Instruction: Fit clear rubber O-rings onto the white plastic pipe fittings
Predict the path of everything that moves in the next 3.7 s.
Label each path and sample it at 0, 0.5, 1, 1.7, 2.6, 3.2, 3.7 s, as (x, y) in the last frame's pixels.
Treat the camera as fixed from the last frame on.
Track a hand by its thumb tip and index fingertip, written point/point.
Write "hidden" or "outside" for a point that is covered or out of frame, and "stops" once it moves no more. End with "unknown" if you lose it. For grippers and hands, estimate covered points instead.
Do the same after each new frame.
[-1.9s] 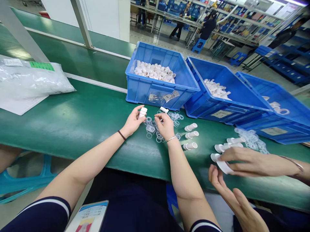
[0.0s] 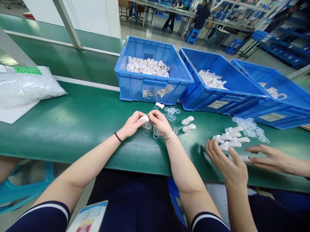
white plastic pipe fitting: (144, 119) (140, 120) (139, 119) (140, 119) (140, 120) (138, 117) (136, 116)
left hand: (146, 120)/(145, 118) (142, 114)/(141, 115) (138, 112)/(139, 114) (139, 112)/(142, 111) (140, 112)/(141, 112) (136, 111)/(139, 109) (134, 112)/(141, 111)
right hand: (150, 114)/(150, 116) (144, 117)/(142, 116) (143, 120)/(144, 109) (142, 121)/(144, 109) (142, 121)/(144, 110) (142, 122)/(143, 121) (140, 122)/(138, 119)

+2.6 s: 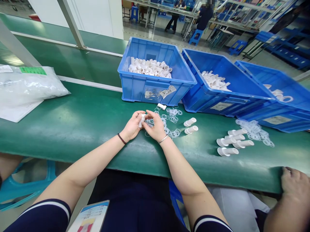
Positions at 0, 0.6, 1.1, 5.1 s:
right hand: (144, 122)/(146, 111) (144, 123)/(145, 122) (142, 123)/(140, 119) unknown

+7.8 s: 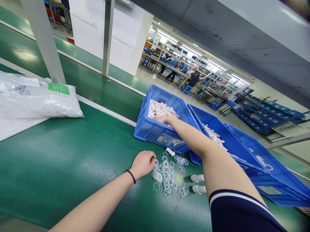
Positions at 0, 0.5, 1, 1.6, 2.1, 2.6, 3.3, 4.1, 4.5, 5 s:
bunch of white pipe fittings: hidden hidden (160, 109) (163, 148) (154, 144) (155, 145) (151, 149) stops
white plastic pipe fitting: hidden hidden hidden hidden hidden hidden (167, 164) (162, 166) (160, 164) (160, 171)
left hand: (155, 159)/(155, 161) (155, 159)/(155, 161) (154, 160)/(155, 160) (160, 171)/(153, 142) (152, 161)/(150, 141) (152, 160)/(150, 140) (161, 170)/(168, 155) (165, 171)/(160, 164) (163, 169)/(163, 158) (163, 175)/(162, 169)

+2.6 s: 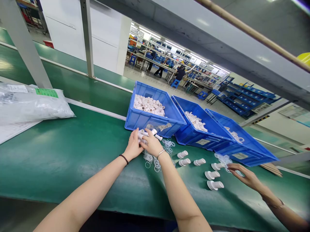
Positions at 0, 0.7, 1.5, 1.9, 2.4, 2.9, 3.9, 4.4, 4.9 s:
white plastic pipe fitting: hidden (153, 144) (149, 146) (148, 145) (148, 150) (149, 152) (146, 149) (146, 151) (148, 151)
left hand: (142, 145)/(138, 129) (149, 150)/(152, 136) (151, 150)/(147, 145) (150, 149)/(150, 141) (151, 153)/(149, 149) (150, 155)/(151, 150) (148, 143)/(150, 147) (145, 142)/(152, 149) (150, 146)/(152, 148)
right hand: (142, 143)/(141, 140) (152, 146)/(153, 138) (157, 150)/(156, 150) (161, 146)/(160, 147) (154, 148)/(153, 149) (153, 149)/(153, 149) (153, 148)/(152, 148) (162, 142)/(161, 140) (164, 142)/(164, 140)

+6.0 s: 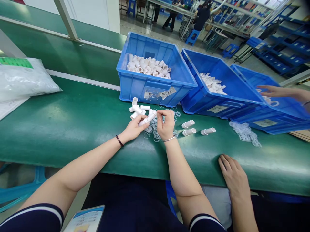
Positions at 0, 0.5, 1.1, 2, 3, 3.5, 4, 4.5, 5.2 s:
right hand: (159, 114)/(157, 113) (160, 113)/(158, 112) (153, 116)/(151, 115) (151, 118)/(150, 119) (148, 121)/(150, 121) (148, 120)/(147, 121) (148, 119)/(147, 120) (147, 120)/(145, 119) (149, 120)/(148, 118)

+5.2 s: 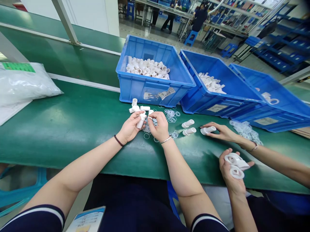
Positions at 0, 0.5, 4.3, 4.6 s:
white plastic pipe fitting: (141, 121) (147, 115) hidden hidden
bunch of small white plastic parts: hidden hidden (220, 68) (209, 72)
left hand: (142, 116)/(143, 112) (143, 115)/(143, 112) (132, 107)/(132, 106) (131, 108)/(131, 105)
right hand: (149, 120)/(148, 118) (151, 118)/(151, 116) (211, 74)/(213, 70) (199, 86)/(198, 78)

